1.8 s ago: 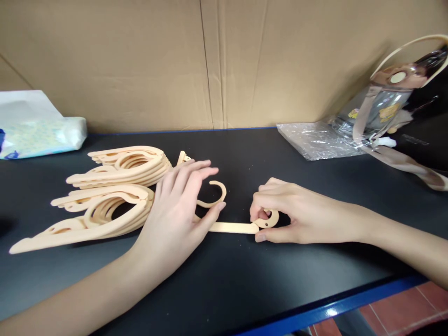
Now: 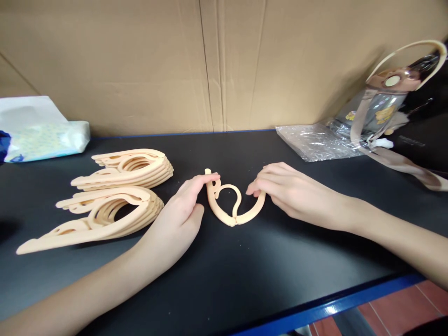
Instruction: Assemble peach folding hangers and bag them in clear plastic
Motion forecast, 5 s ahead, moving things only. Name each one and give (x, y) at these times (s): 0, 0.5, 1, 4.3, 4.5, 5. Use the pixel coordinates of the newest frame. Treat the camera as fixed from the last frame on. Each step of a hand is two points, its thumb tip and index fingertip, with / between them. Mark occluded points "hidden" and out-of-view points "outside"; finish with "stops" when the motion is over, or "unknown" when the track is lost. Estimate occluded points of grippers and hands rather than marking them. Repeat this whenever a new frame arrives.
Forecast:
left hand: (202, 201)/(219, 180) (222, 205)/(228, 186) (237, 232)/(239, 193) unknown
right hand: (273, 190)/(249, 198) (260, 183)/(256, 185) (252, 203)/(242, 193) (252, 201)/(242, 209) stops

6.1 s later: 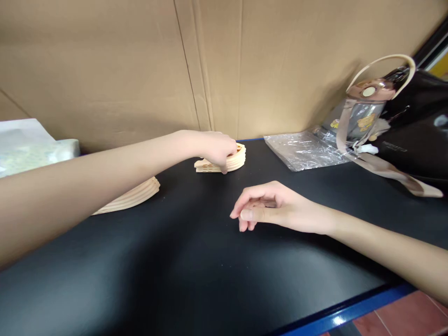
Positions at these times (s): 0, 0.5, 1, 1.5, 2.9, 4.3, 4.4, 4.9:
peach folding hanger: (227, 155) (220, 149) stops
clear plastic bag: (305, 150) (305, 150) (305, 150) (301, 149) (239, 235) (233, 241) (234, 227) (223, 241)
left hand: (226, 171)/(222, 166) (202, 169)/(196, 164) (201, 171)/(191, 169) (198, 153)/(193, 148) (199, 257)/(209, 204) (204, 254)/(198, 191) (204, 246)/(197, 189) (190, 223)/(192, 190)
right hand: (237, 219)/(233, 223) (235, 217)/(233, 223) (236, 215)/(233, 221) (284, 162)/(296, 161) (268, 199)/(270, 207) (255, 250)/(226, 204) (264, 232)/(234, 189) (262, 172)/(265, 177)

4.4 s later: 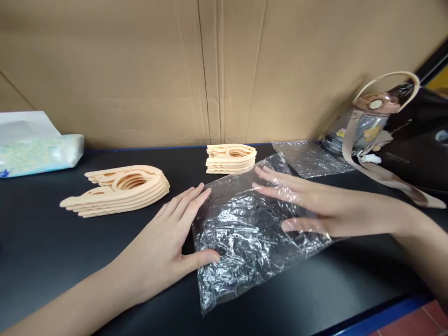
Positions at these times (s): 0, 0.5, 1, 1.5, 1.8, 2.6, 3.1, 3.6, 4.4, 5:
peach folding hanger: (230, 151) (230, 151) (229, 152) (268, 159) (313, 196) (270, 206) (249, 207) (227, 208) (208, 219) (209, 218)
clear plastic bag: (252, 231) (240, 246) (242, 245) (242, 245) (242, 245) (240, 252) (241, 252) (240, 254) (238, 256) (237, 256)
left hand: (220, 251)/(211, 191) (204, 226)/(205, 192) (198, 223)/(201, 189) (198, 223)/(200, 189) (200, 222)/(201, 189) (207, 237)/(200, 189) (206, 238)/(199, 189) (205, 237)/(200, 188) (202, 244)/(207, 192) (203, 244)/(207, 199)
right hand: (284, 237)/(251, 192) (281, 177)/(281, 182) (233, 169)/(221, 132) (269, 176)/(252, 133) (317, 204)/(291, 168) (281, 228)/(265, 184) (270, 222)/(261, 186) (256, 209)/(250, 191) (244, 216)/(238, 187) (253, 206)/(243, 185)

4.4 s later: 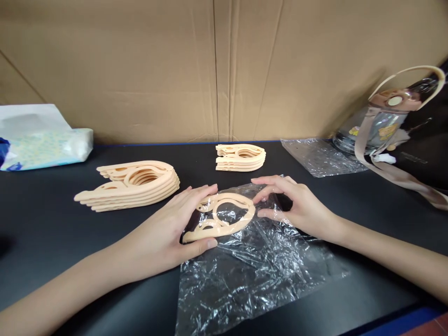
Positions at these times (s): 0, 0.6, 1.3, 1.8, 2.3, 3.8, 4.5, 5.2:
peach folding hanger: (240, 151) (240, 151) (240, 151) (239, 151) (315, 176) (234, 211) (223, 215) (222, 218)
clear plastic bag: (252, 254) (250, 253) (252, 251) (252, 251) (252, 251) (250, 258) (247, 259) (244, 262)
left hand: (214, 241)/(218, 188) (215, 240)/(218, 196) (216, 242)/(220, 193) (213, 238)/(216, 192) (214, 243)/(219, 192) (215, 243)/(219, 188) (217, 248)/(223, 190) (222, 251)/(230, 201)
right hand: (256, 213)/(250, 184) (266, 204)/(256, 183) (277, 162)/(268, 155) (241, 166)/(233, 136) (318, 193)/(303, 148) (261, 221)/(255, 186) (252, 222)/(246, 186) (253, 220)/(247, 195)

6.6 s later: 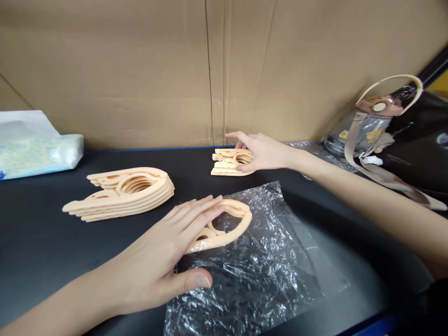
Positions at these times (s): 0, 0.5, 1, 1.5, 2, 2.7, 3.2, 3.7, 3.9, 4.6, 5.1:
peach folding hanger: (234, 158) (307, 196) (291, 253) (284, 258) (252, 277) (227, 292) stops
peach folding hanger: hidden (236, 163) (236, 163) (236, 163) (236, 163) (236, 163) (236, 163) (240, 160) (274, 172) (310, 238) (302, 255)
clear plastic bag: (245, 261) (245, 261) (242, 267) (239, 272) (238, 274) (240, 276) (244, 270) (244, 270) (244, 270) (241, 271) (239, 274)
right hand: (239, 168)/(227, 136) (307, 210)/(287, 164) (298, 266)/(270, 225) (313, 268)/(286, 221) (292, 287)/(267, 234) (276, 268)/(252, 225) (251, 174)/(244, 144) (250, 175)/(236, 138) (279, 186)/(265, 145) (323, 249)/(298, 205) (321, 272)/(293, 213)

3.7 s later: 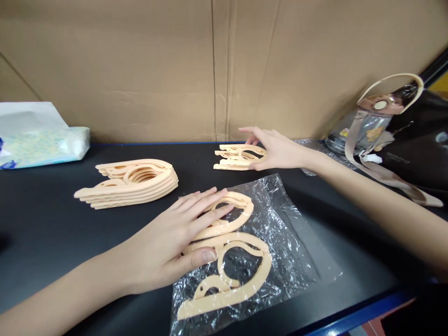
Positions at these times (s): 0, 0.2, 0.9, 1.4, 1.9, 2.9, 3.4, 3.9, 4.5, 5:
peach folding hanger: (227, 272) (227, 272) (227, 272) (227, 272) (227, 272) (227, 272) (227, 272) (216, 285) (224, 269) (227, 270)
peach folding hanger: (242, 154) (275, 165) (308, 227) (300, 242) (264, 256) (231, 271) (225, 272) (217, 279) (225, 263) (228, 264)
clear plastic bag: (245, 254) (245, 254) (242, 255) (241, 258) (240, 259) (241, 260) (239, 259) (235, 263) (241, 250) (245, 250)
left hand: (218, 253)/(235, 208) (219, 255)/(236, 207) (220, 253)/(235, 209) (221, 252)/(236, 208) (221, 255)/(235, 207) (220, 254)/(237, 208) (210, 233)/(235, 207) (209, 223)/(234, 206) (210, 214)/(224, 197) (210, 217)/(225, 196)
right hand: (251, 169)/(239, 133) (279, 180)/(266, 139) (320, 238)/(298, 196) (317, 259)/(293, 203) (289, 277)/(268, 216) (280, 260)/(257, 213) (272, 265)/(251, 214) (267, 275)/(244, 230) (269, 249)/(250, 208) (269, 161)/(256, 144)

